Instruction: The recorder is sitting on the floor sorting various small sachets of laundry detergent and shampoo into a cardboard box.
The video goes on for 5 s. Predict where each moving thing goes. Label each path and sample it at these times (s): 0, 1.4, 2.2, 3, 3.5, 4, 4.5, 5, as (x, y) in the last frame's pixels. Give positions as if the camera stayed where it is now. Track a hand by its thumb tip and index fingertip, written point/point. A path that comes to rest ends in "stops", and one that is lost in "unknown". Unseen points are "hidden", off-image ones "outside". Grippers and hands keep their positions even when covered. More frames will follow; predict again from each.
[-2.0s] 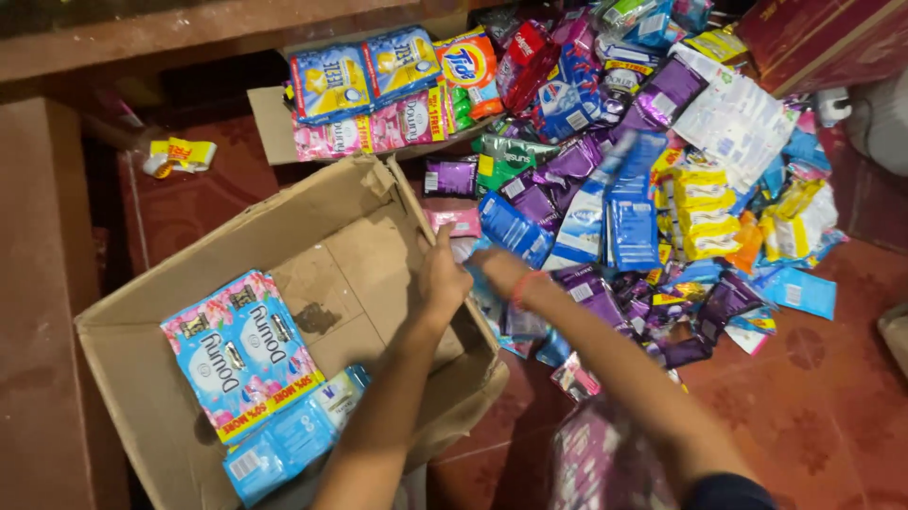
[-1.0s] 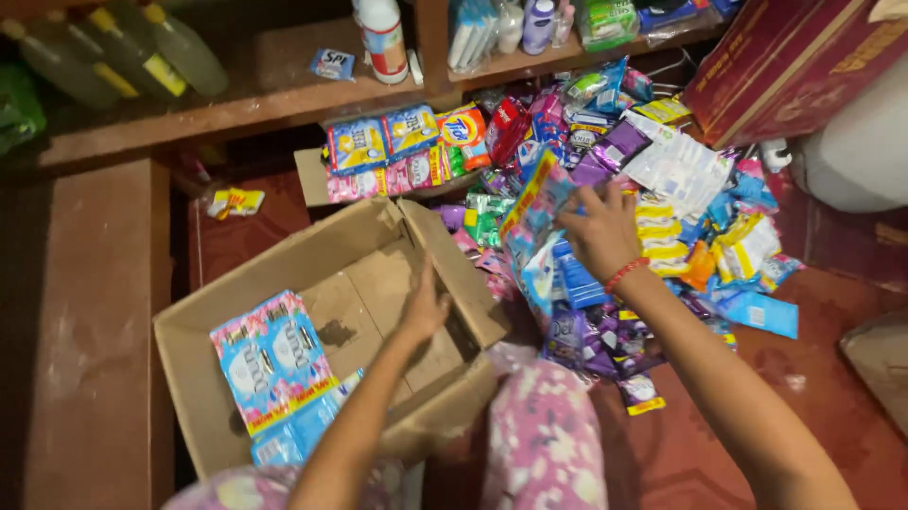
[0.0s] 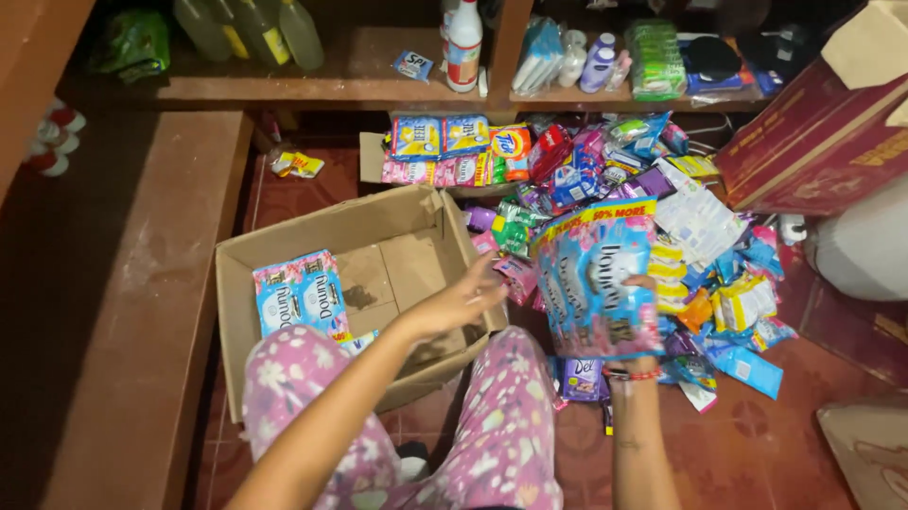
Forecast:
blue and pink Downy sachet strip: (599, 280) (496, 288) (463, 391) (390, 411) (430, 388) (434, 388) (388, 421) (354, 429)
left hand: (503, 295)/(491, 253) (491, 287)/(492, 278) (415, 425)/(405, 382) (289, 463)/(275, 401) (379, 397)/(369, 394) (397, 402)/(404, 397) (316, 477)/(325, 449) (265, 470)/(275, 454)
right hand: (634, 284)/(617, 271) (557, 344)/(551, 341) (564, 365)/(562, 350) (429, 430)/(421, 415) (454, 405)/(457, 370) (505, 385)/(505, 370) (499, 370)/(505, 353) (444, 339)/(441, 316)

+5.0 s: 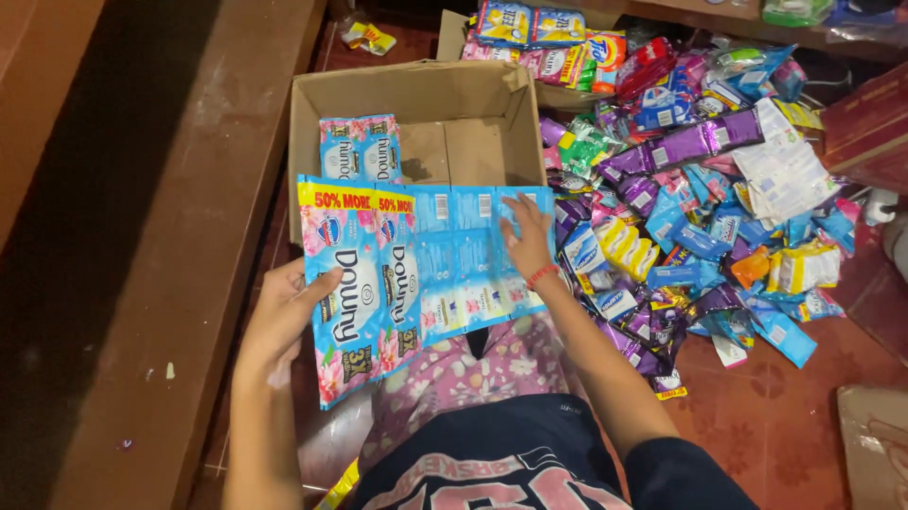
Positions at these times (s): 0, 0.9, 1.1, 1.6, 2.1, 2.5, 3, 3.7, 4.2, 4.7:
blue and pink Downy sachet strip: (411, 276) (454, 268) (472, 259) (471, 297) (394, 234) (395, 263) (602, 301) (590, 311) (556, 301) (437, 238)
left hand: (340, 274)/(348, 267) (364, 255)/(376, 253) (372, 230)/(385, 227) (394, 230)/(413, 213) (312, 226)/(317, 204) (338, 254)/(340, 233) (689, 321)/(674, 300) (565, 289)/(556, 275) (542, 280)/(524, 276) (377, 233)/(359, 228)
right hand: (503, 224)/(505, 201) (609, 230)/(599, 248) (647, 242)/(623, 261) (645, 193)/(620, 204) (510, 198)/(517, 179) (445, 241)/(441, 220) (632, 308)/(618, 286) (641, 311)/(619, 295) (628, 312)/(601, 292) (501, 265)/(493, 253)

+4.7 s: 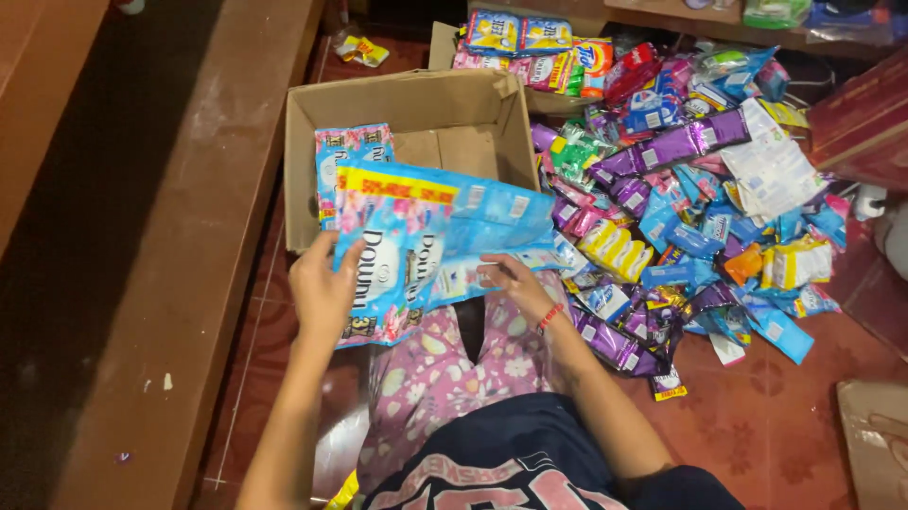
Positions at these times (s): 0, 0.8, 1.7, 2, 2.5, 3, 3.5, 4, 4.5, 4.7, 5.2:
blue and pink Downy sachet strip: (426, 248) (404, 272) (450, 309) (464, 287) (424, 299) (451, 292) (444, 297) (418, 270) (365, 169) (356, 161) (347, 164)
left hand: (363, 245)/(346, 241) (339, 313)/(333, 309) (415, 264)/(417, 248) (455, 257)/(462, 237) (419, 274)/(433, 268) (407, 258)/(435, 255) (376, 264)/(409, 266) (391, 280)/(350, 242) (342, 175)/(313, 129) (333, 182)/(316, 138) (332, 226)/(343, 193)
right hand: (491, 272)/(484, 260) (419, 258)/(413, 180) (475, 334)/(509, 346) (430, 342)/(450, 349) (416, 296)/(443, 298) (517, 210)/(522, 194) (485, 288)/(483, 257) (450, 255)/(460, 222) (386, 168)/(400, 147) (375, 168)/(387, 144) (375, 201)/(381, 154)

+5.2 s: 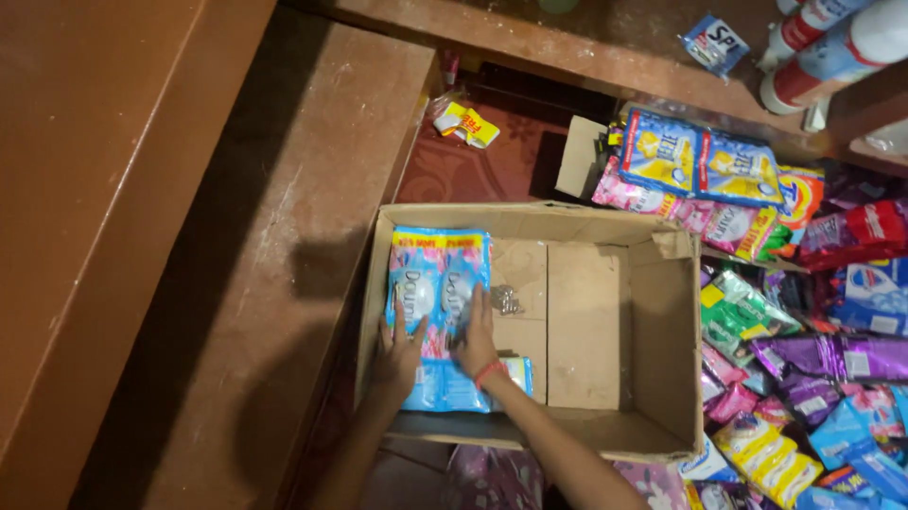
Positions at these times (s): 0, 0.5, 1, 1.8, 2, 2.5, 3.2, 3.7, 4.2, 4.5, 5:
green shampoo sachets with yellow label: (741, 310) (741, 310) (741, 310) (761, 300) (749, 310) (774, 371) (602, 344) (567, 367) (611, 370) (599, 368) (613, 372)
left hand: (406, 357)/(426, 318) (422, 361)/(439, 329) (623, 444)/(655, 404) (705, 468)/(723, 429) (686, 459)/(705, 421) (699, 445)/(709, 411) (544, 399)/(543, 373) (543, 402)/(539, 380) (580, 391)/(573, 361) (580, 408)/(581, 377) (720, 389)/(742, 351)
right hand: (464, 336)/(484, 283) (458, 341)/(464, 304) (746, 493)/(754, 472) (765, 335)/(805, 301) (748, 342)/(803, 306) (782, 391)/(798, 396) (622, 352)/(640, 342) (586, 386)/(597, 364) (645, 413)/(642, 387) (723, 433)/(744, 407) (762, 333)/(767, 315)

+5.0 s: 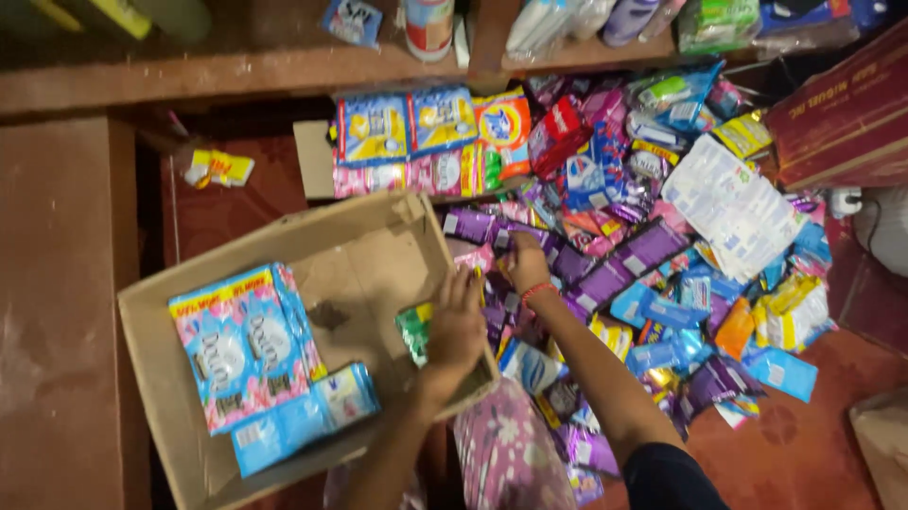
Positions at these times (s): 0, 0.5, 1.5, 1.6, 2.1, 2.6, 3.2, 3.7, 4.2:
green and silver shampoo sachet strip: hidden (513, 193) (536, 305) (542, 333) (507, 479) (464, 462) (444, 489) (393, 442) (433, 350)
left hand: (473, 312)/(471, 276) (482, 308)/(476, 257) (510, 340)/(480, 274) (539, 367)/(506, 283) (444, 470)/(482, 420) (436, 473)/(435, 433) (429, 479)/(419, 434) (378, 427)/(371, 407) (427, 335)/(417, 321)
right hand: (517, 247)/(514, 231) (496, 203)/(494, 196) (572, 302)/(567, 291) (572, 328)/(571, 319) (548, 390)/(556, 385) (498, 399)/(478, 390) (456, 468)/(464, 428) (424, 467)/(423, 431) (467, 379)/(466, 362)

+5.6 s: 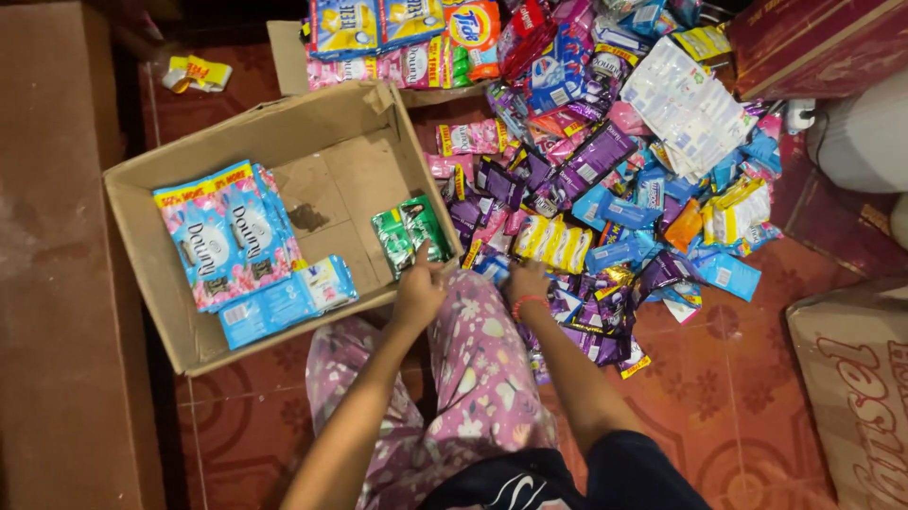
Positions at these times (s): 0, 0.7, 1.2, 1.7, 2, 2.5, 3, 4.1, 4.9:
blue and white Champion sachet strip: (495, 269) (544, 286) (460, 272) (499, 335) (487, 341) (451, 313) (463, 352) (398, 283) (397, 281)
left hand: (439, 274)/(425, 238) (544, 291)/(537, 271) (443, 281)/(447, 246) (452, 293)/(463, 283) (443, 289)/(469, 283) (438, 318)/(444, 294) (437, 339)/(421, 325) (393, 274)/(376, 251) (389, 275)/(373, 255)
right hand: (506, 284)/(510, 268) (567, 295)/(574, 270) (512, 378)/(515, 323) (546, 418)/(533, 349) (546, 444)/(561, 417) (515, 367)/(493, 343) (491, 351)/(479, 306) (395, 268)/(389, 251) (416, 267)/(402, 244)

